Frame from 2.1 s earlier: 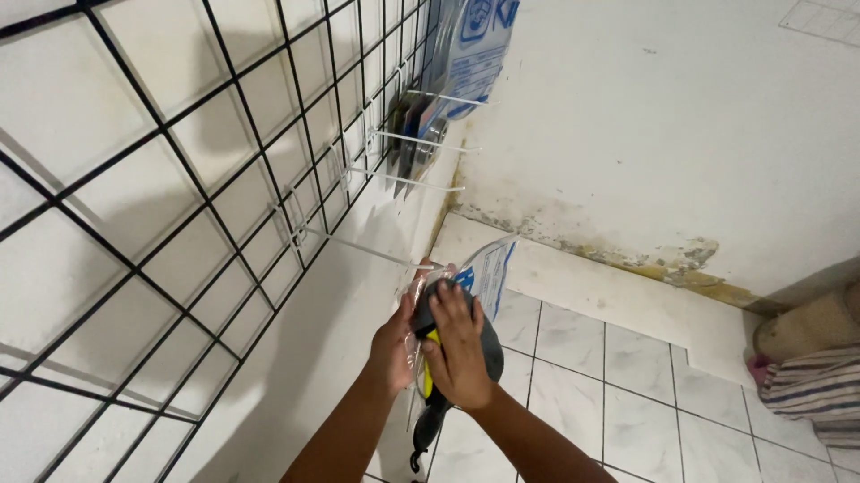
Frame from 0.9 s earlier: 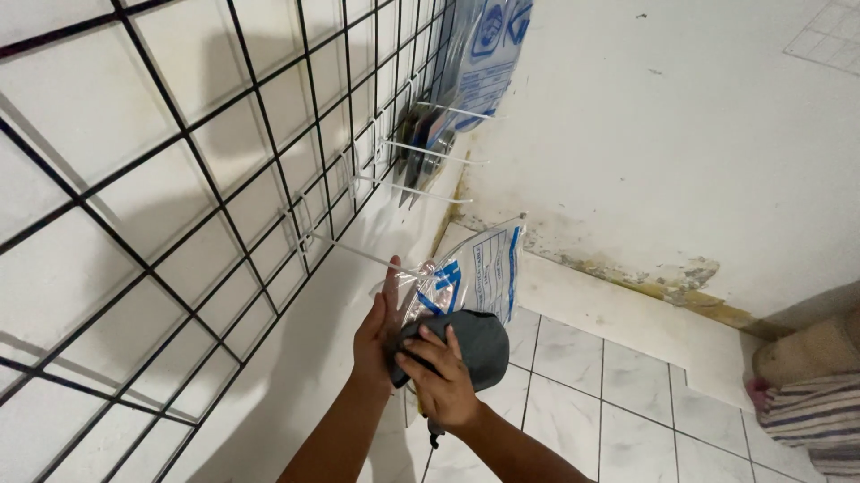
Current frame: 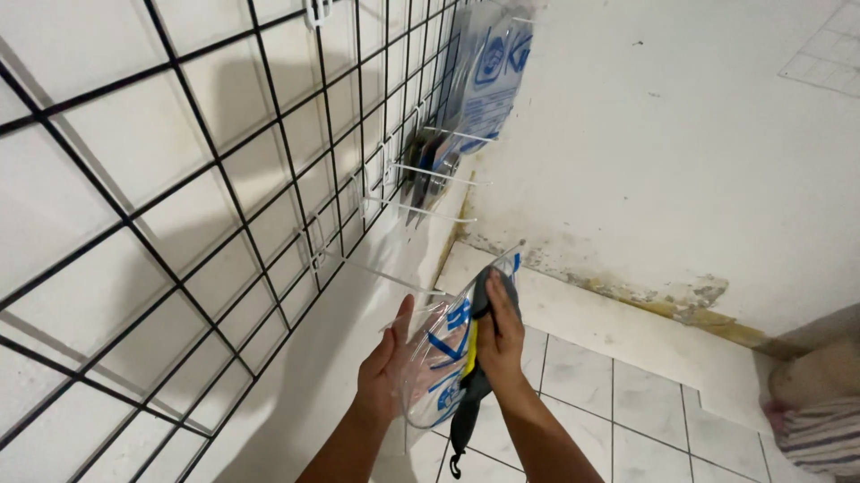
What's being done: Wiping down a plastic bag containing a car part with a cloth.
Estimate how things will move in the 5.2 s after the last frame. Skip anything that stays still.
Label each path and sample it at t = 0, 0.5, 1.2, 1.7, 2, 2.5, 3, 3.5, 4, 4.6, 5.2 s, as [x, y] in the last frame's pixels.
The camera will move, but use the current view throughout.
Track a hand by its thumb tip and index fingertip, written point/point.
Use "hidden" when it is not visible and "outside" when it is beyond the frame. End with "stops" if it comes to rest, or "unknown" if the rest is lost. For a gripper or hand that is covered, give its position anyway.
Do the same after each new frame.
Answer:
clear plastic bag with blue print containing a coiled cable: [450, 339] [440, 334] [460, 303] [470, 336] [471, 350] [479, 323] [437, 347] [449, 337] [448, 352] [455, 328] [445, 365]
dark gray and yellow cloth: [478, 349] [484, 398] [460, 379] [495, 350] [509, 343] [563, 367] [499, 389] [520, 424] [510, 365] [461, 385] [500, 363]
left hand: [392, 331]/[415, 297] [379, 313]/[399, 280] [391, 301]/[406, 265] [407, 328]/[427, 290] [418, 342]/[445, 309] [385, 312]/[391, 287] [410, 307]/[459, 291] [407, 295]/[457, 275] [510, 362]/[499, 319] [438, 312]/[465, 292] [437, 360]/[440, 317]
right hand: [484, 315]/[485, 281] [491, 378]/[478, 353] [435, 397]/[433, 372] [490, 325]/[502, 295] [524, 292]/[530, 268] [555, 309]/[560, 306] [471, 433]/[459, 409] [502, 461]/[479, 436] [475, 351]/[498, 320] [426, 419]/[410, 390] [449, 342]/[457, 299]

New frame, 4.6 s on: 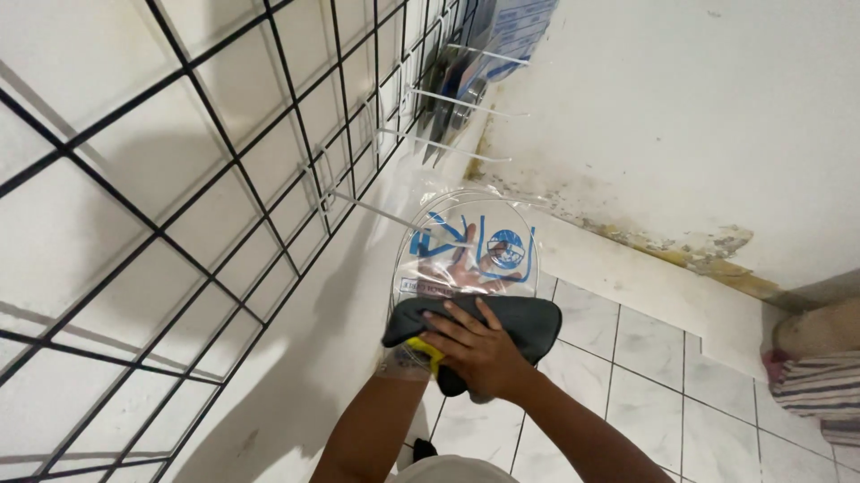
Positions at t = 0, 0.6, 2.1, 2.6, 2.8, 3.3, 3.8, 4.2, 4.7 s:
clear plastic bag with blue print containing a coiled cable: [465, 275] [455, 312] [482, 291] [477, 294] [460, 282] [489, 295] [457, 316] [453, 325] [471, 318]
dark gray and yellow cloth: [470, 333] [513, 314] [458, 357] [462, 366] [482, 363] [477, 356] [513, 318] [503, 316] [498, 317]
left hand: [448, 257]/[478, 239] [446, 306]/[452, 263] [444, 240]/[497, 236] [440, 247]/[491, 239] [421, 245]/[470, 230] [433, 286]/[460, 249] [431, 290]/[477, 265] [423, 276]/[462, 256] [429, 302]/[448, 265]
right hand: [433, 362]/[418, 334] [461, 289]/[473, 246] [419, 388]/[402, 355] [430, 402]/[411, 375] [473, 400]/[450, 375] [432, 360]/[424, 328] [486, 272]/[503, 237] [469, 271]/[484, 239] [444, 285]/[455, 255]

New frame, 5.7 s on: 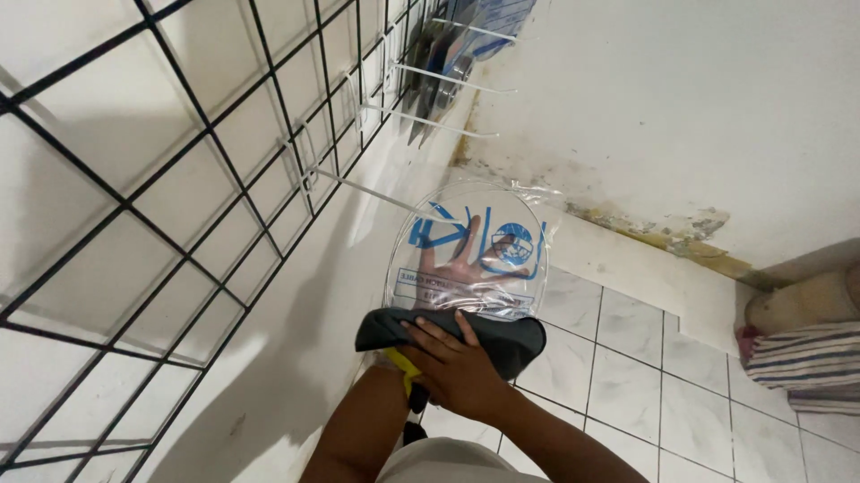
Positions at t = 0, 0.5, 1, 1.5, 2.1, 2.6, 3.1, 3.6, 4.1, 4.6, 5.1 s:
clear plastic bag with blue print containing a coiled cable: [468, 272] [447, 270] [428, 265] [449, 293] [440, 285] [469, 255] [464, 288] [488, 288] [473, 300] [471, 277] [461, 314]
dark gray and yellow cloth: [450, 346] [448, 349] [467, 335] [503, 317] [496, 299] [457, 328] [502, 338] [547, 329] [542, 322] [493, 313] [487, 263]
left hand: [428, 233]/[479, 216] [411, 236]/[465, 219] [383, 232]/[442, 207] [481, 299]/[489, 262] [426, 249]/[478, 240] [414, 276]/[424, 235] [504, 253]/[470, 214] [434, 241]/[410, 213] [422, 265]/[428, 258] [458, 275]/[463, 236] [461, 294]/[467, 254]
right hand: [417, 380]/[404, 345] [423, 388]/[403, 358] [473, 352]/[465, 321] [481, 285]/[495, 248] [472, 261]/[490, 221] [413, 333]/[407, 299] [528, 285]/[512, 273] [549, 316]/[550, 290] [552, 298]/[547, 285] [508, 295]/[512, 293] [478, 260]/[467, 224]

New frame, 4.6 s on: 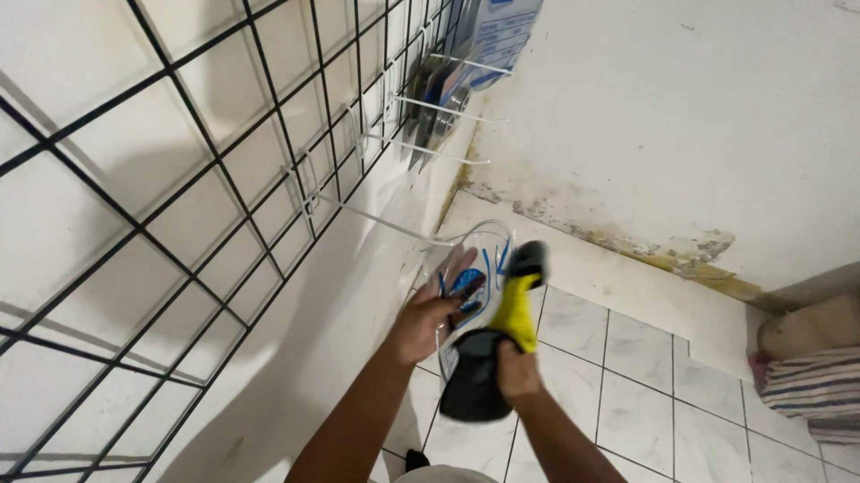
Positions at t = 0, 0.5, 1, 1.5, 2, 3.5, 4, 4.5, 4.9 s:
clear plastic bag with blue print containing a coiled cable: [470, 306] [460, 343] [459, 319] [454, 324] [457, 330] [442, 292] [413, 347] [442, 317] [448, 322]
dark gray and yellow cloth: [494, 342] [484, 293] [537, 305] [516, 335] [525, 337] [567, 288] [470, 327] [539, 317] [523, 313]
left hand: [457, 303]/[463, 265] [460, 323]/[466, 283] [423, 320]/[426, 261] [429, 318]/[432, 259] [429, 288]/[440, 274] [423, 292]/[435, 285] [423, 301]/[437, 294] [380, 282]/[400, 281] [377, 285]/[397, 282]
right hand: [509, 323]/[513, 321] [475, 290]/[464, 254] [564, 243]/[552, 263] [539, 278]/[522, 286] [541, 292]/[536, 286] [552, 306]/[571, 275] [496, 315]/[472, 291] [558, 309]/[547, 287] [525, 316]/[527, 306]

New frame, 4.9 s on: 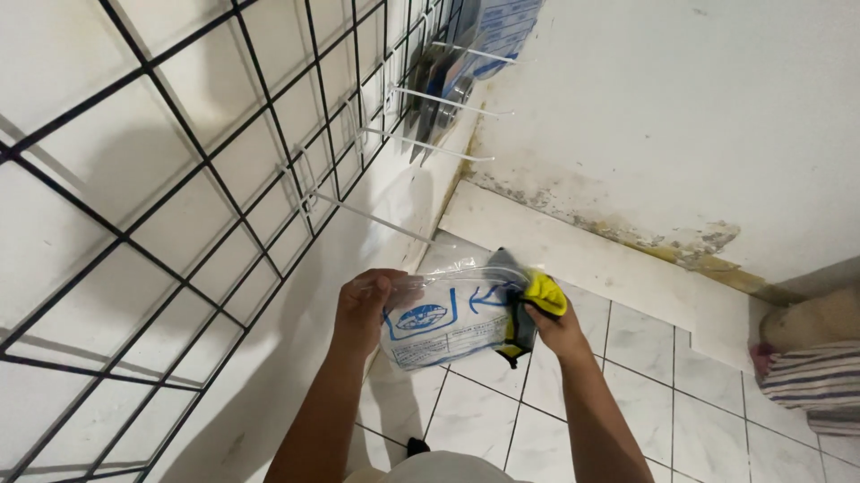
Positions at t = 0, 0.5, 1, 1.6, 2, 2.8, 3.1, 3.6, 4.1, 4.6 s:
clear plastic bag with blue print containing a coiled cable: [451, 314] [471, 324] [461, 347] [455, 348] [456, 363] [500, 278] [487, 270] [469, 266] [467, 253] [484, 257]
dark gray and yellow cloth: [527, 303] [538, 316] [522, 325] [533, 357] [546, 378] [551, 342] [538, 349] [538, 284] [489, 335] [479, 317]
left hand: [380, 279]/[400, 275] [463, 301]/[465, 275] [491, 313]/[494, 306] [463, 285]/[462, 283] [457, 274]/[453, 272] [412, 270]/[389, 231] [408, 284]/[434, 267] [416, 273]/[443, 251] [412, 262]/[433, 235] [430, 271]/[456, 256]
right hand: [529, 307]/[531, 297] [523, 336]/[527, 319] [512, 336]/[509, 314] [522, 355]/[519, 337] [543, 354]/[527, 344] [572, 321]/[575, 302] [554, 312]/[548, 312] [525, 298]/[535, 267] [469, 365]/[453, 357] [452, 342]/[440, 297]

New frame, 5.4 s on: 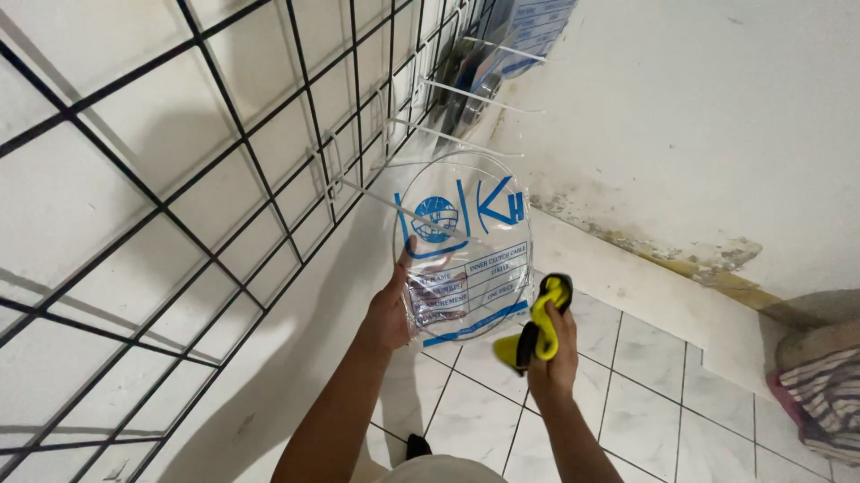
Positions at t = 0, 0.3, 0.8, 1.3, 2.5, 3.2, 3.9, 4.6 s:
clear plastic bag with blue print containing a coiled cable: [462, 251] [480, 255] [494, 273] [488, 250] [482, 258] [515, 267] [483, 288] [484, 306]
dark gray and yellow cloth: [537, 326] [493, 346] [508, 333] [486, 344] [549, 340] [505, 316] [512, 346] [539, 350]
left hand: [398, 264]/[419, 238] [419, 287]/[430, 259] [457, 326]/[446, 280] [433, 266]/[461, 245] [419, 269]/[437, 238] [452, 314]/[475, 285] [433, 307]/[466, 274] [391, 268]/[427, 228]
right hand: [530, 338]/[539, 305] [454, 363]/[468, 327] [460, 332]/[466, 287] [459, 367]/[453, 344] [545, 347]/[569, 311] [462, 324]/[472, 273] [537, 285]/[525, 296] [560, 312]/[554, 308]

